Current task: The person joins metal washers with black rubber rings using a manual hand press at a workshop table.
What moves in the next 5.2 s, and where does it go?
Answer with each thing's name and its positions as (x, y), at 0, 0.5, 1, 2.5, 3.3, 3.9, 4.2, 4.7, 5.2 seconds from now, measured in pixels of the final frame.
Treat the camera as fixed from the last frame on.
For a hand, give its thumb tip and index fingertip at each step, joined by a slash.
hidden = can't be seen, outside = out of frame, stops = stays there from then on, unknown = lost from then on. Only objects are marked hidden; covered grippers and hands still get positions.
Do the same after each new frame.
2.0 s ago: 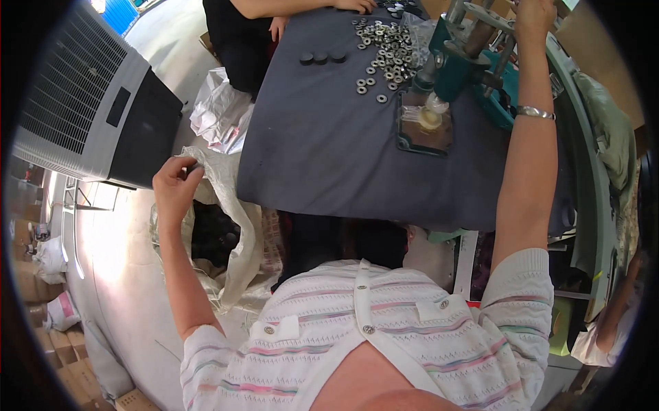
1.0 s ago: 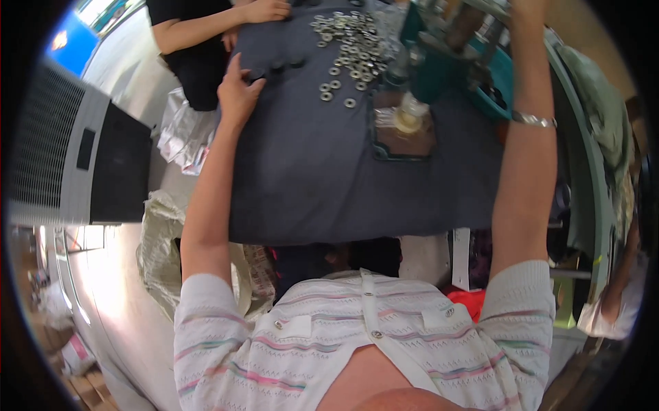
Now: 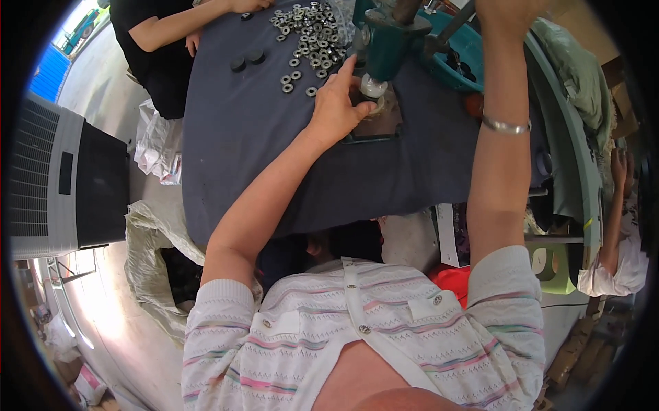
press lever with red knob: (456, 24) (483, 103) (480, 15) (489, 0) (461, 6) (433, 14) (464, 14) (444, 12) (462, 18)
black rubber ring: (368, 101) (370, 94) (349, 95) (235, 125) hidden hidden hidden hidden hidden
black rubber ring: (238, 65) (238, 65) (238, 65) (238, 65) (238, 65) (244, 57) (233, 55) (367, 95) (372, 97)
left hand: (372, 108)/(354, 57) (378, 105)/(362, 53) (360, 101)/(348, 57) (243, 135)/(234, 114) (242, 72)/(223, 54) (232, 73)/(221, 51) (247, 70)/(226, 48) (368, 110)/(357, 58) (370, 112)/(350, 57)

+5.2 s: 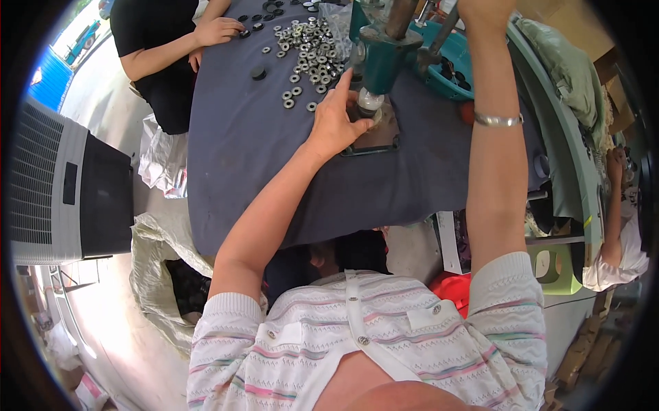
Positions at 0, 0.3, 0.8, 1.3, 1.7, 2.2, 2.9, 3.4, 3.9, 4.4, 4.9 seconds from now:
press lever with red knob: (448, 28) (452, 92) (459, 30) (431, 12) (434, 16) (439, 21) (435, 20) (443, 27) (458, 104) (437, 17) (438, 3)
black rubber ring: (364, 112) (355, 115) (348, 115) (134, 263) hidden hidden hidden hidden hidden hidden hidden
black rubber ring: (258, 73) (258, 73) (258, 73) (258, 73) (258, 73) (260, 75) (360, 112) (362, 111) (361, 111) (327, 110) hidden
left hand: (365, 126)/(344, 72) (367, 123)/(345, 68) (362, 115)/(343, 74) (157, 234)/(142, 224) (236, 123)/(222, 103) (270, 81)/(250, 61) (364, 119)/(355, 69) (366, 123)/(346, 69) (368, 122)/(350, 70) (341, 118)/(328, 86) (156, 242)/(139, 229)
right hand: outside (489, 154)/(489, 155) outside outside outside outside outside outside (495, 168)/(490, 157) outside outside

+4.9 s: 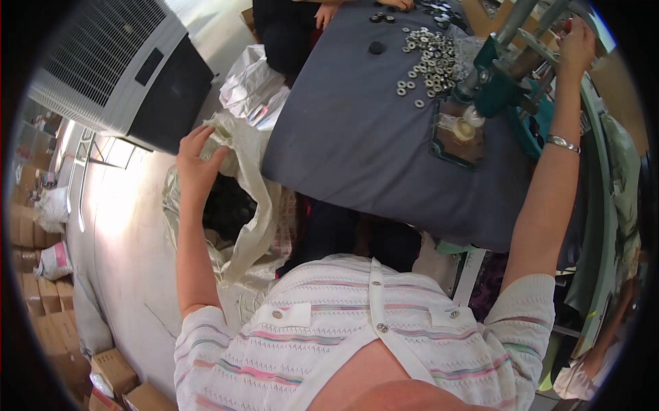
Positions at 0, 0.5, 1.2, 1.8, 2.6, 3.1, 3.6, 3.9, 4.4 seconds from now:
press lever with red knob: (550, 74) (548, 86) (546, 88) (546, 86) (550, 82) (551, 80) (554, 71) stops
left hand: (227, 144)/(218, 125) (375, 59)/(378, 39) (376, 52)/(375, 40) (377, 60)/(382, 47) (375, 59)/(379, 47) stops
right hand: (577, 20)/(573, 18) (582, 28)/(577, 27) (584, 27)/(576, 24) (581, 27)/(577, 31) (578, 28)/(572, 22) (579, 29)/(572, 23) unknown

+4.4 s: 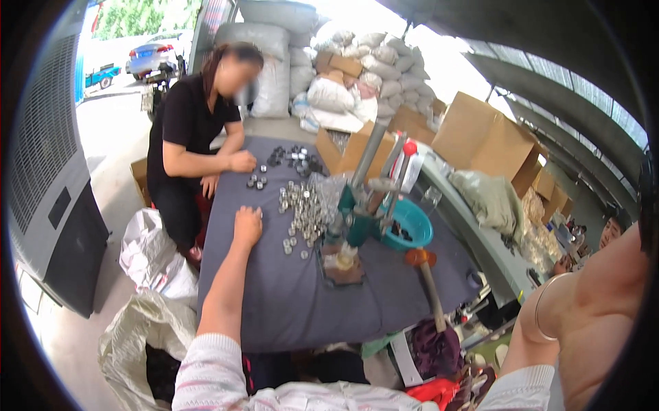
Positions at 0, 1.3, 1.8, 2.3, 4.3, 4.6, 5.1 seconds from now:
press lever with red knob: (397, 188) (397, 188) (391, 190) (388, 189) (385, 193) stops
left hand: (261, 218)/(261, 211) (252, 217)/(254, 206) (250, 216)/(253, 204) (249, 217)/(252, 205) stops
right hand: (604, 300)/(631, 272) (450, 187)/(461, 167) (404, 132)/(409, 130) (400, 127)/(396, 132) stops

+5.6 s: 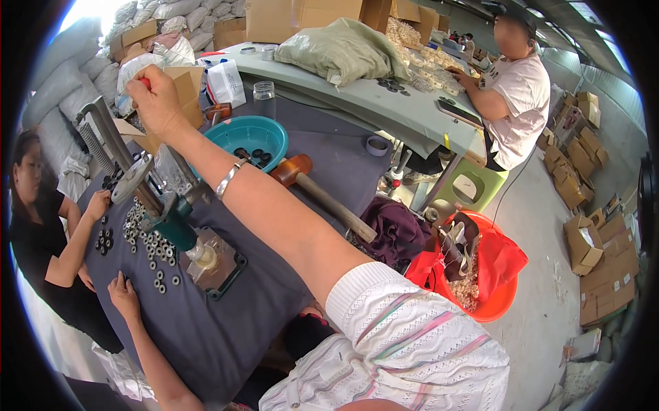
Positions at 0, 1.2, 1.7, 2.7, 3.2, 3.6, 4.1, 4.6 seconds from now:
press lever with red knob: (178, 160) (188, 149) (186, 139) (181, 158) stops
right hand: (130, 85)/(135, 88) (152, 76)/(150, 79) (147, 76)/(146, 85) (132, 85)/(138, 86) (133, 85)/(138, 86) (140, 81)/(137, 91) stops

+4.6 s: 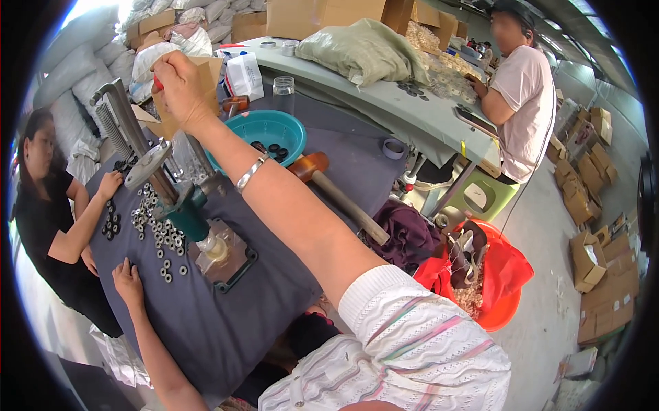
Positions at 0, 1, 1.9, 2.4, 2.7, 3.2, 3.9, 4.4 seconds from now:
press lever with red knob: (197, 149) hidden (200, 145) (204, 142) (205, 142) (205, 142) (198, 149) (182, 156)
left hand: (132, 269)/(126, 257) (131, 269)/(125, 258) (132, 267)/(127, 256) (135, 270)/(127, 261) (154, 281)/(147, 269) (154, 284)/(147, 275) (152, 288)/(144, 276) (148, 296)/(141, 280)

